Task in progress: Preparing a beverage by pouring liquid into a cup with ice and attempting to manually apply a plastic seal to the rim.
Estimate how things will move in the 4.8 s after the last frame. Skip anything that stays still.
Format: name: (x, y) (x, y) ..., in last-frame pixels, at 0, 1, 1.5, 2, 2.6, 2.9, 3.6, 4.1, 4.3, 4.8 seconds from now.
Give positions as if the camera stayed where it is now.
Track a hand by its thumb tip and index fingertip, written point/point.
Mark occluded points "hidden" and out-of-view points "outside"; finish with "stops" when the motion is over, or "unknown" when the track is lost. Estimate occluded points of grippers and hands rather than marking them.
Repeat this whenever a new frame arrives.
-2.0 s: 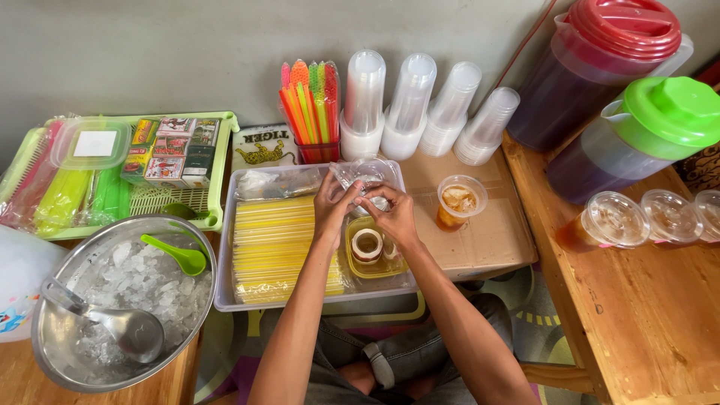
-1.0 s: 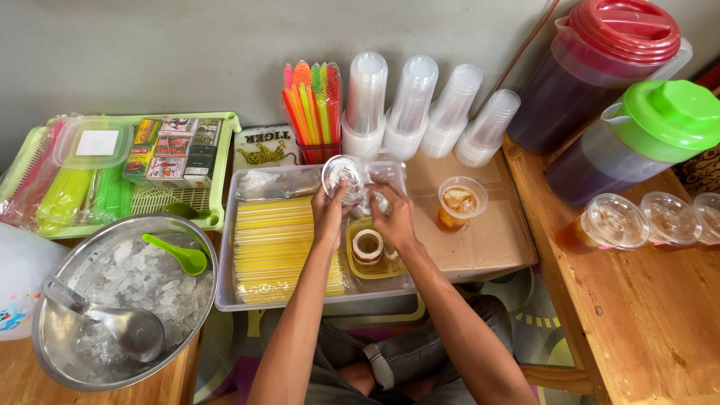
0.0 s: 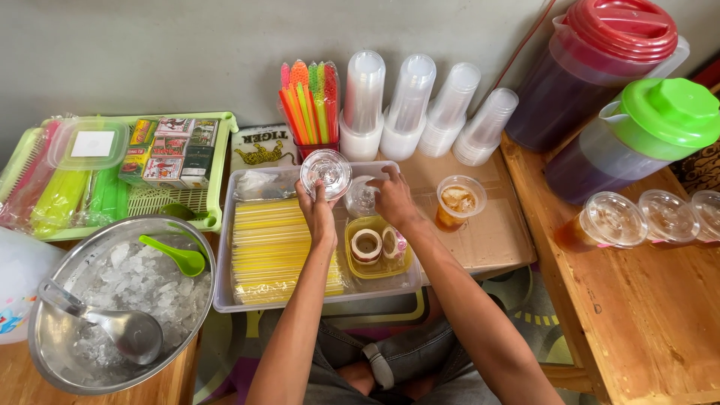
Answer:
clear plastic cup lid: (325, 174) (330, 175) (339, 178) (351, 178) (322, 178) (327, 179) (327, 174) (333, 170) (342, 173) (360, 190)
left hand: (317, 184)/(309, 176) (322, 180)/(313, 172) (330, 186)/(318, 170) (332, 180)/(334, 174) (320, 187)/(299, 168) (322, 182)/(316, 168) (329, 185)/(322, 173) (336, 185)/(331, 173) (334, 186)/(333, 178) (342, 186)/(344, 172)
right hand: (376, 192)/(366, 185) (356, 207)/(361, 201) (372, 185)/(370, 168) (371, 176)/(375, 169) (377, 188)/(370, 178) (365, 212)/(363, 203) (352, 210)/(355, 185) (345, 212)/(361, 184) (345, 208)/(362, 177) (373, 178)/(378, 160)

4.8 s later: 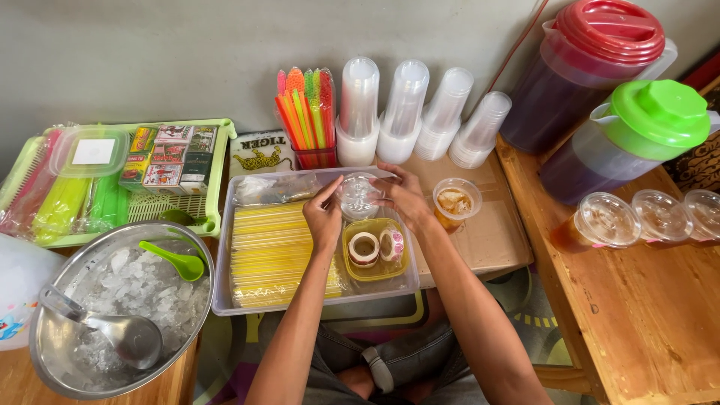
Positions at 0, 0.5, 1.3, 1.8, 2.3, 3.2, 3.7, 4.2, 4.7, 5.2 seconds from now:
clear plastic cup lid: (359, 194) (395, 199) (390, 219) (390, 222) (386, 227) (388, 229) (388, 232) (389, 228) stops
stack of clear plastic lids: (359, 201) (361, 200) (365, 199) (362, 183) (352, 183) (355, 181) (355, 187) (361, 178) (362, 183) (360, 185)
left hand: (340, 190)/(343, 176) (369, 212)/(344, 179) (373, 220)/(351, 194) (369, 195)/(343, 164) (347, 178)/(327, 160) (343, 178)/(338, 169) (346, 180)/(342, 178) (352, 178)/(348, 176) (350, 178)/(349, 179) (343, 176)/(348, 180)
right hand: (371, 181)/(376, 164) (391, 180)/(381, 176) (378, 187)/(375, 189) (365, 186)/(381, 171) (349, 182)/(362, 182) (349, 185)/(357, 181) (363, 179)/(364, 187) (370, 171)/(370, 183) (368, 163)/(374, 184) (365, 167)/(369, 181)

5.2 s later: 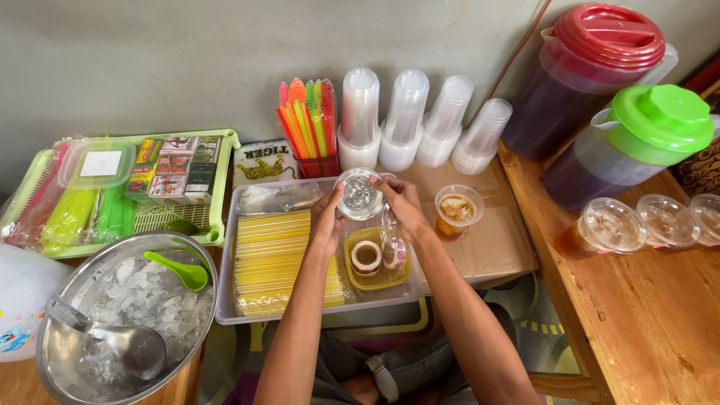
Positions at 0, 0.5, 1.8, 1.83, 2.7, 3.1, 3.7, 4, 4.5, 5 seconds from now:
clear plastic cup lid: (389, 234) (389, 236) (389, 235) (388, 236) (387, 237) (387, 237) (387, 235) (387, 209) (379, 194) (375, 175)
stack of clear plastic lids: (359, 194) (361, 186) (356, 192) (356, 193) (351, 197) (351, 197) (358, 192) (364, 201) (366, 203) (367, 207)
left hand: (342, 184)/(347, 188) (349, 188)/(339, 182) (351, 190)/(340, 178) (352, 191)/(340, 178) (353, 197)/(332, 179) (355, 198)/(334, 180) (357, 193)/(338, 180) (371, 202)/(350, 191) (361, 200)/(345, 181) (343, 189)/(341, 177)
right hand: (363, 176)/(368, 189) (375, 188)/(381, 191) (360, 182)/(367, 180) (359, 182)/(366, 180) (359, 189)/(366, 181) (356, 195)/(366, 181) (360, 187)/(371, 179) (399, 161)/(389, 176) (410, 178)/(400, 187) (393, 182)/(394, 181)

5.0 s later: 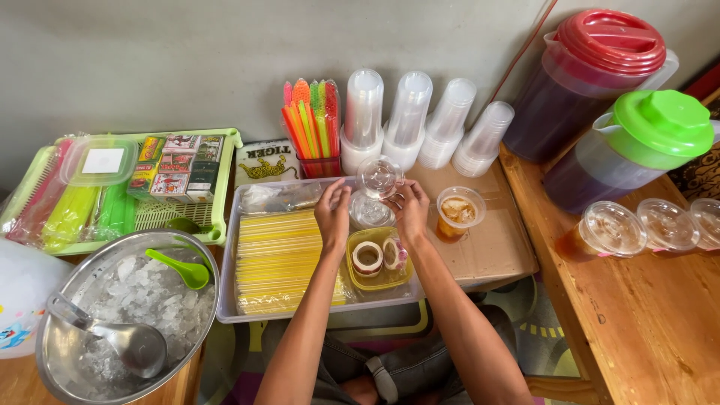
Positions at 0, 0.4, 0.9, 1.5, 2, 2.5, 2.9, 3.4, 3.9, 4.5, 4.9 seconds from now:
clear plastic cup lid: (379, 178) (394, 176) (383, 176) (365, 194) (365, 196) (362, 200) (362, 203) (360, 199) (352, 186) stops
left hand: (347, 191)/(345, 179) (369, 216)/(371, 209) (361, 183)/(359, 179) (363, 198)/(358, 192) (364, 201)/(362, 197) (363, 200)/(362, 198) (365, 200)/(364, 197) (345, 191)/(345, 191) (345, 190)/(346, 182) (350, 192)/(326, 176) (367, 197)/(348, 179)
right hand: (397, 184)/(397, 184) (411, 183)/(411, 183) (382, 188)/(384, 182) (367, 200)/(381, 168) (369, 200)/(378, 175) (368, 199)/(379, 169) (368, 199)/(372, 171) (372, 205)/(372, 200) (375, 209)/(364, 183) (368, 196)/(366, 191) (361, 205)/(358, 203)

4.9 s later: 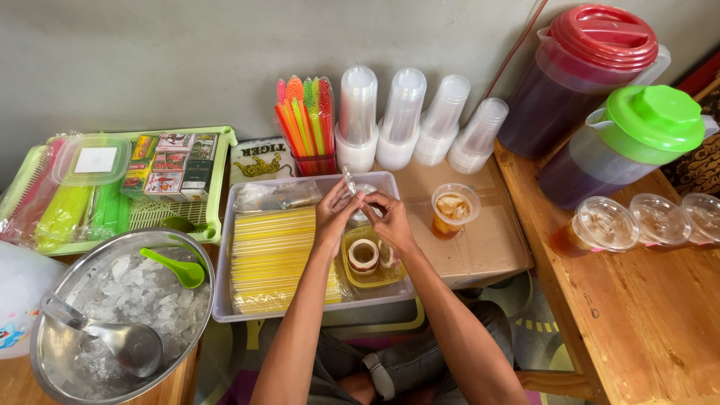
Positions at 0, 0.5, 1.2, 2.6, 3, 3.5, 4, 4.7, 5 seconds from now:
clear plastic cup lid: (351, 186) (351, 186) (400, 174) (354, 188) (363, 181) (366, 183) (367, 190) stops
left hand: (363, 194)/(344, 176) (358, 192)/(345, 175) (378, 214)/(368, 200) (346, 189)/(337, 178) (342, 184)/(339, 183) (354, 190)/(342, 172) stops
right hand: (356, 203)/(354, 200) (353, 206)/(360, 204) (407, 183)/(425, 168) (366, 200)/(365, 192) (371, 196)/(383, 170) (376, 190)/(385, 174) (372, 196)/(387, 173) stops

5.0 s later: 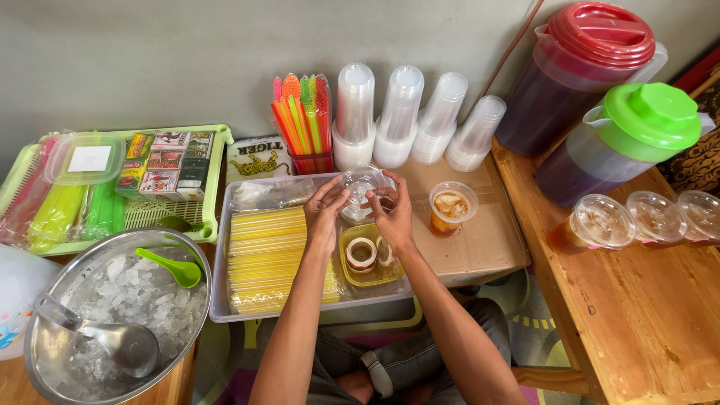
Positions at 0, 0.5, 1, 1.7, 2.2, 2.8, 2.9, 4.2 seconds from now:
clear plastic cup lid: (363, 188) (363, 187) (360, 188) (361, 189) (364, 190) (444, 192) (452, 196) (453, 201)
left hand: (349, 191)/(339, 175) (351, 194)/(339, 174) (357, 195)/(345, 175) (358, 195)/(345, 176) (356, 190)/(341, 176) (424, 191)/(413, 180) (432, 194)/(422, 185) (436, 197)/(428, 189)
right hand: (370, 193)/(384, 169) (370, 193)/(385, 169) (370, 191)/(374, 189) (374, 193)/(383, 193) (383, 187)/(384, 175) (466, 185)/(468, 172) (473, 188)/(475, 175) (472, 195)/(473, 187)

